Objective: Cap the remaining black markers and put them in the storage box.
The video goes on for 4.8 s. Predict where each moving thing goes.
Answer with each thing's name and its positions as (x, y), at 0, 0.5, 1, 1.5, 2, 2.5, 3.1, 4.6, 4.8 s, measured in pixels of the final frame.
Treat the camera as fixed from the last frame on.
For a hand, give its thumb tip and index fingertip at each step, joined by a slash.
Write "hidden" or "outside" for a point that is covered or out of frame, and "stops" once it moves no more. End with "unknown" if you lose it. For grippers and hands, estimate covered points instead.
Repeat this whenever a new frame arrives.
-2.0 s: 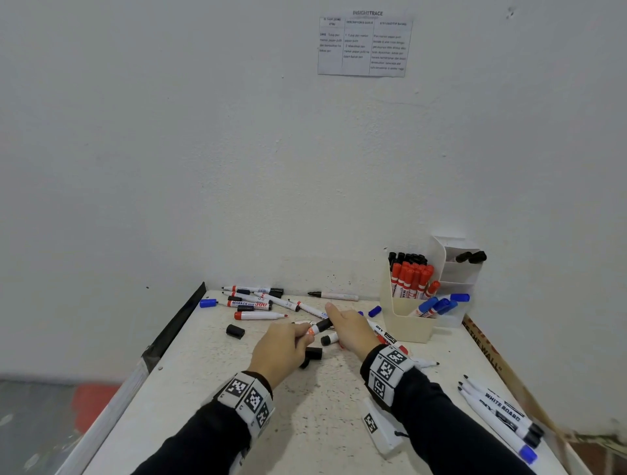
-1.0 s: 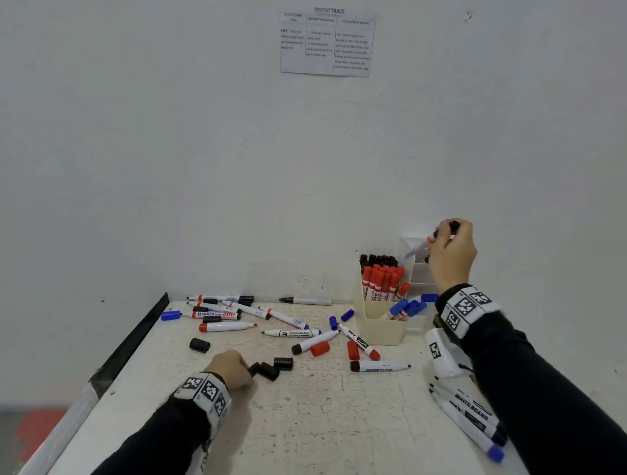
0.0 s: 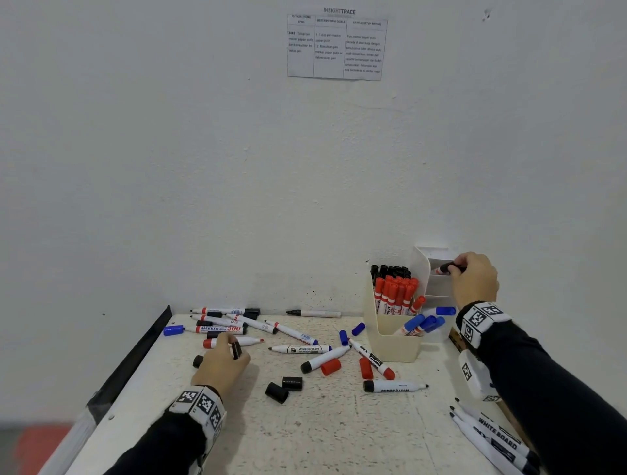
slim white marker with black tip: (315, 313) (315, 313) (315, 313) (304, 314) (303, 326) (295, 310) (295, 348) (396, 312) (424, 302)
slim black cap: (236, 350) (236, 349) (240, 345) (235, 345) (234, 345) (244, 345) (279, 349) (398, 288) (451, 279)
thick black whiteboard marker: (395, 387) (395, 387) (395, 387) (395, 387) (395, 387) (395, 387) (395, 387) (395, 387) (408, 390)
left hand: (246, 353)/(236, 341) (244, 354)/(237, 341) (246, 350)/(245, 336) (243, 348)/(242, 336) (243, 349)/(240, 336) (242, 345)/(241, 332) (271, 342)/(281, 339) (355, 343)/(361, 349) (388, 381)/(394, 385)
right hand: (455, 265)/(457, 264) (447, 261)/(447, 256) (321, 280)/(318, 281) (321, 318)/(320, 311) (320, 323)/(314, 319) (293, 310)/(297, 310) (292, 345)/(291, 340) (390, 302)/(389, 297) (428, 287)/(450, 254)

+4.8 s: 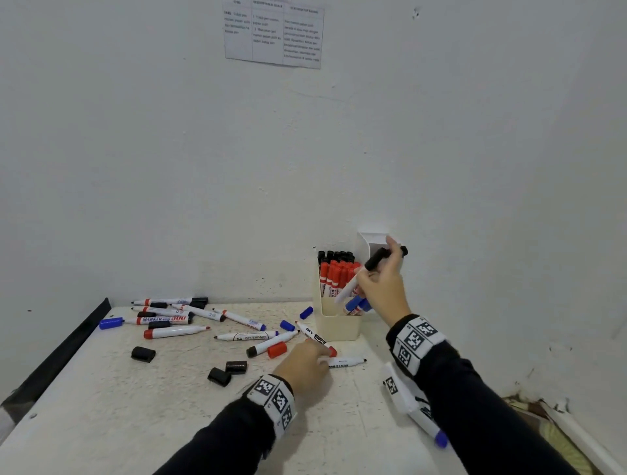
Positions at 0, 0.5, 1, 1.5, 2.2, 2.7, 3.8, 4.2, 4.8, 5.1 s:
slim white marker with black tip: (355, 281) (393, 244) (379, 251) (375, 252) hidden hidden hidden hidden hidden hidden
slim black cap: (376, 259) (415, 239) (390, 250) (384, 252) hidden hidden hidden hidden hidden hidden
thick black whiteboard marker: (341, 362) (325, 362) (305, 356) (267, 339) (167, 335) (168, 348) (101, 363) (98, 361) (92, 362) (91, 361)
wide black cap: (219, 377) (219, 377) (219, 377) (219, 377) (219, 377) (219, 377) (214, 351) hidden hidden hidden
left hand: (326, 357)/(333, 361) (319, 362)/(316, 354) (292, 357)/(293, 356) (269, 339)/(270, 352) (164, 341)/(172, 354) (170, 353)/(167, 356) (100, 366)/(102, 379) (97, 364)/(100, 376) (91, 361)/(98, 368) (88, 362)/(97, 370)
right hand: (363, 268)/(382, 237) (408, 243)/(414, 232) (389, 248)/(391, 244) (386, 256)/(387, 249) (373, 255)/(377, 246) (289, 298)/(283, 295) (211, 355)/(207, 354) (180, 328)/(178, 329) (121, 322)/(112, 319) (104, 328)/(100, 329)

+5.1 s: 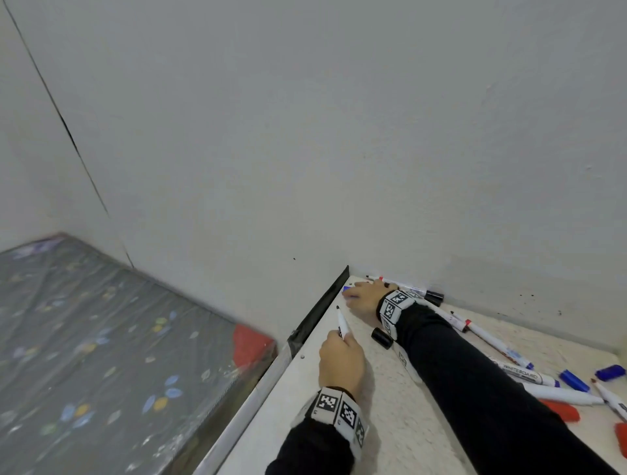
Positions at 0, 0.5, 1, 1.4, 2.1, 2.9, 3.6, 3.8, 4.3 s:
thick black whiteboard marker: (344, 329) (358, 331) (382, 342) (366, 335) (389, 338) (463, 377) (485, 396) (498, 396) (534, 405)
wide black cap: hidden hidden hidden hidden (471, 327) (495, 353) (517, 392) (533, 395) (567, 402)
wide blue cap: (347, 289) (362, 267) (434, 315) (459, 333) stops
left hand: (343, 330)/(346, 338) (354, 329)/(362, 345) (388, 331)/(381, 333) (369, 328)/(363, 329) (397, 342)/(396, 340) (468, 389)/(466, 369) (498, 398)/(502, 382) (516, 397)/(517, 380) (557, 408)/(546, 384)
right hand: (350, 298)/(344, 296) (359, 270)/(363, 265) (435, 319)/(430, 312) (471, 341)/(449, 323) (471, 332)/(463, 324) (506, 356)/(503, 340) (526, 379)/(522, 390) (533, 373)/(534, 386) (567, 373)/(585, 402)

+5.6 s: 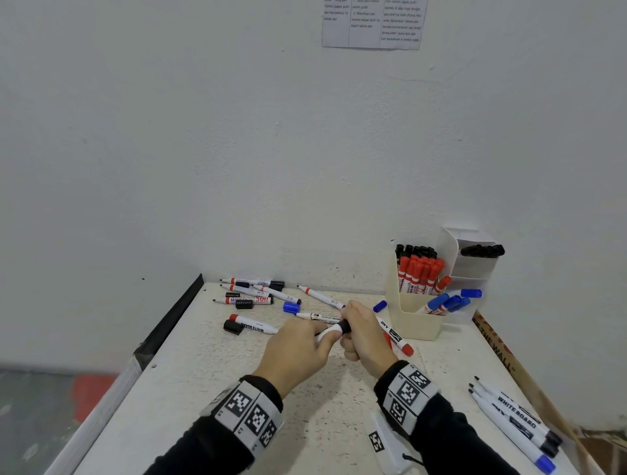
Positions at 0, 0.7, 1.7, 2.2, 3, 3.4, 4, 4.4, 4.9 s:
thick black whiteboard marker: (326, 334) (324, 331) (510, 252) (494, 268) (476, 273) stops
wide black cap: (344, 326) (345, 322) (545, 252) (513, 267) (483, 273) stops
red whiteboard marker: (257, 325) (257, 325) (258, 323) (266, 325) (280, 330) (280, 347) (286, 370) (300, 359) (303, 357)
red cap: hidden hidden (352, 338) (352, 338) (352, 338) (352, 338) (351, 342) (341, 346) (327, 346)
left hand: (337, 325)/(328, 344) (338, 321)/(335, 337) (276, 331)/(272, 321) (265, 299)/(270, 287) (285, 305)/(291, 312) (292, 333)/(294, 344) (301, 364)/(300, 352) (306, 362)/(308, 352) (308, 375)/(307, 354)
right hand: (344, 311)/(350, 320) (342, 308)/(348, 317) (541, 257)/(542, 247) (512, 272)/(506, 261) (493, 278)/(490, 264) (434, 247)/(430, 246) (354, 344)/(351, 335) (336, 353)/(337, 342) (320, 348)/(320, 340)

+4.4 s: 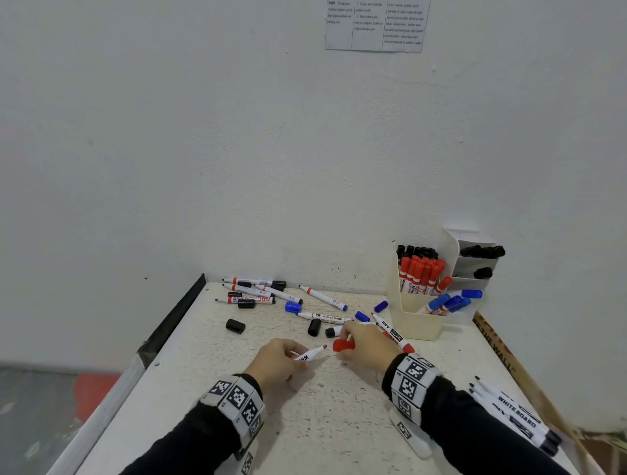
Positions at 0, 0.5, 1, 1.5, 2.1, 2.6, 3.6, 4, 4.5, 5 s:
red whiteboard marker: (303, 357) (306, 355) (308, 348) (315, 345) (319, 338) (328, 342) (349, 336) (398, 296) (488, 278) (462, 291)
red cap: (343, 345) (329, 345) (332, 335) (339, 335) (338, 329) (346, 334) (365, 328) (425, 285) (515, 275) (483, 291)
left hand: (309, 361)/(310, 351) (311, 374)/(310, 352) (325, 342)/(326, 339) (331, 344)/(327, 339) (332, 329)/(328, 328) (343, 331)/(337, 352) (364, 329)/(358, 326) (399, 302)/(381, 285) (416, 369)/(412, 346) (403, 350)/(398, 345)
right hand: (338, 352)/(338, 341) (322, 347)/(322, 339) (333, 320)/(327, 329) (339, 314)/(336, 330) (332, 312)/(337, 319) (349, 314)/(347, 329) (366, 314)/(367, 324) (415, 279)/(413, 280) (506, 269)/(505, 265) (477, 291)/(476, 286)

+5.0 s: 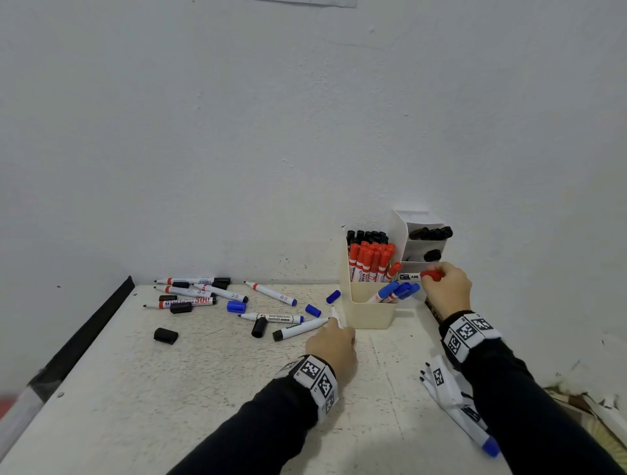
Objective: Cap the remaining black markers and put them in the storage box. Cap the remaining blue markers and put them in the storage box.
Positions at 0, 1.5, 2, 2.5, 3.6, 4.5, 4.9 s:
red cap: (431, 275) (412, 276) stops
red whiteboard marker: (336, 319) (331, 337) (312, 320) (257, 326) (257, 348) (264, 348) (270, 346)
red cap: hidden hidden (312, 343) (312, 347) (291, 322) (287, 338) (288, 339)
left hand: (353, 344)/(349, 337) (319, 330)/(312, 335) (299, 336)/(301, 345) (250, 344)/(257, 348) (251, 353)/(255, 341) (267, 346)/(268, 343) (270, 345)/(270, 336)
right hand: (426, 275)/(425, 269) (424, 286)/(419, 271) (452, 335)/(445, 331) (326, 357)/(318, 332) (291, 319)/(290, 312) (288, 318)/(286, 338) (289, 315)/(285, 334)

